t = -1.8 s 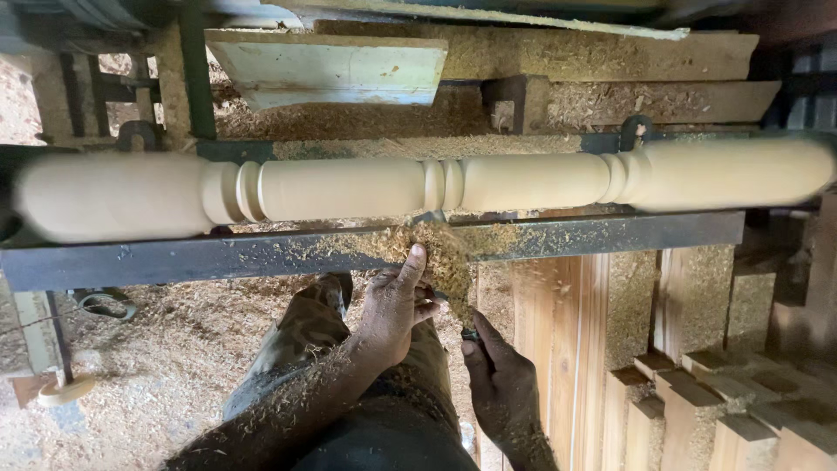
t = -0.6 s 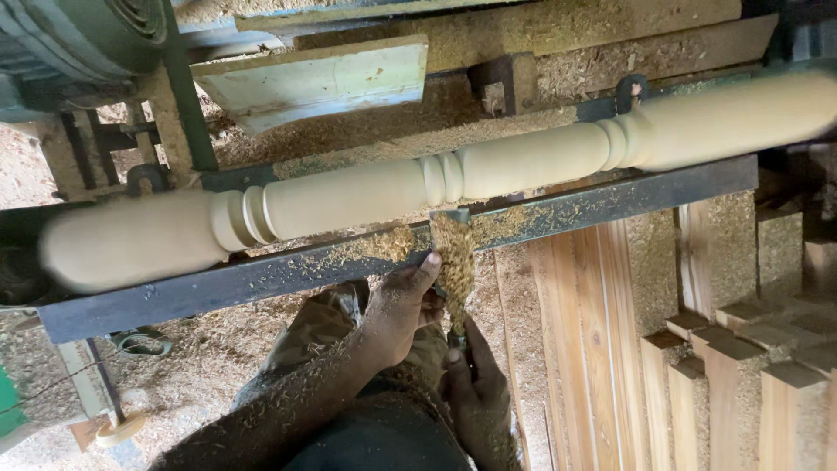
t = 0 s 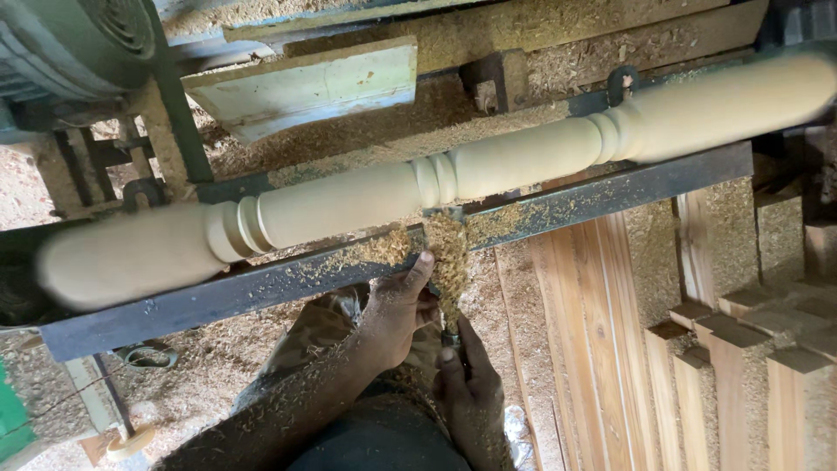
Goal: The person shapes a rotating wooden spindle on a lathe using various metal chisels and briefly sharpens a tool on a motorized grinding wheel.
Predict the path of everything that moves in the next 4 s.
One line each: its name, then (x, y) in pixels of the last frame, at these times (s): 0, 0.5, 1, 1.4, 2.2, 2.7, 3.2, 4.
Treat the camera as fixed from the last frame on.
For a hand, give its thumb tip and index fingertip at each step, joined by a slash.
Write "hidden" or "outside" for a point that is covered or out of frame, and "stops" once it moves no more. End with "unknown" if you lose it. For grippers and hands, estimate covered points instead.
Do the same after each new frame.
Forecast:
flat metal chisel: (449, 283) (455, 282) (462, 278) (458, 276) (444, 271) (451, 268) (447, 267) (464, 269)
left hand: (426, 259)/(431, 282) (433, 258)/(446, 278) (439, 260)/(443, 278) (437, 260)/(441, 282) (444, 302)/(430, 256) (443, 304)/(435, 258) (441, 309)/(435, 259) (458, 317)/(440, 265)
right hand: (445, 350)/(461, 322) (441, 347)/(463, 321) (461, 344)/(480, 318) (451, 350)/(466, 321) (396, 349)/(418, 318) (407, 338)/(424, 304) (424, 342)/(433, 314) (464, 346)/(472, 311)

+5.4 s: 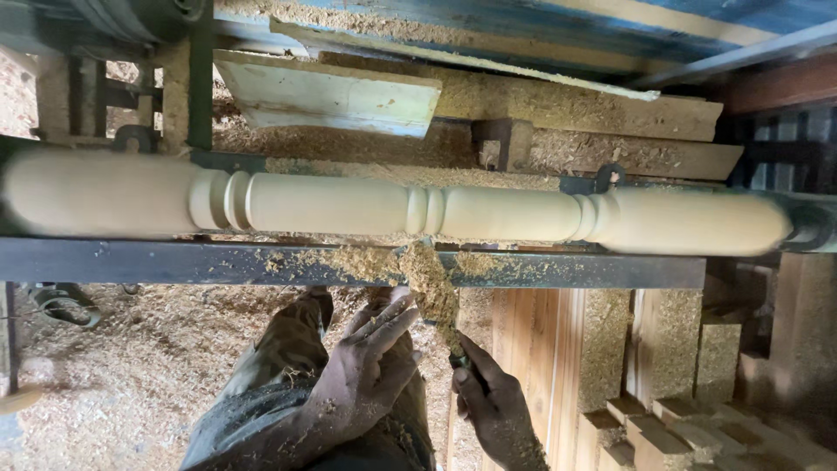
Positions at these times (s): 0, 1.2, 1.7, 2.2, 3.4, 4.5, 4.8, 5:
flat metal chisel: (438, 302) (421, 305) (425, 300) (419, 298) (381, 313) (226, 330) stops
left hand: (408, 361)/(410, 308) (381, 369)/(389, 310) (394, 379)/(396, 307) (384, 365)/(388, 302) (324, 389)/(353, 327) (189, 322)/(236, 328) (175, 328)/(236, 338) (191, 326)/(257, 339)
right hand: (458, 371)/(462, 335) (440, 372)/(449, 345) (451, 359)/(455, 326) (439, 365)/(450, 334) (383, 387)/(405, 357) (168, 407)/(226, 366) (179, 407)/(228, 371) (177, 402)/(230, 362)

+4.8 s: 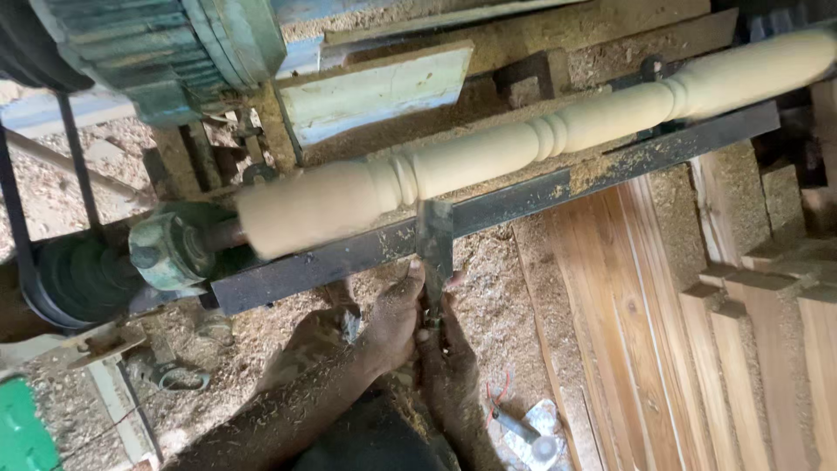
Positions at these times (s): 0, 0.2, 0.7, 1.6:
left hand: (412, 268)/(444, 272) (415, 268)/(455, 271) (421, 261)/(446, 278) (421, 253)/(445, 263)
right hand: (425, 338)/(439, 307) (434, 326)/(447, 292) (429, 326)/(448, 297) (418, 326)/(435, 290)

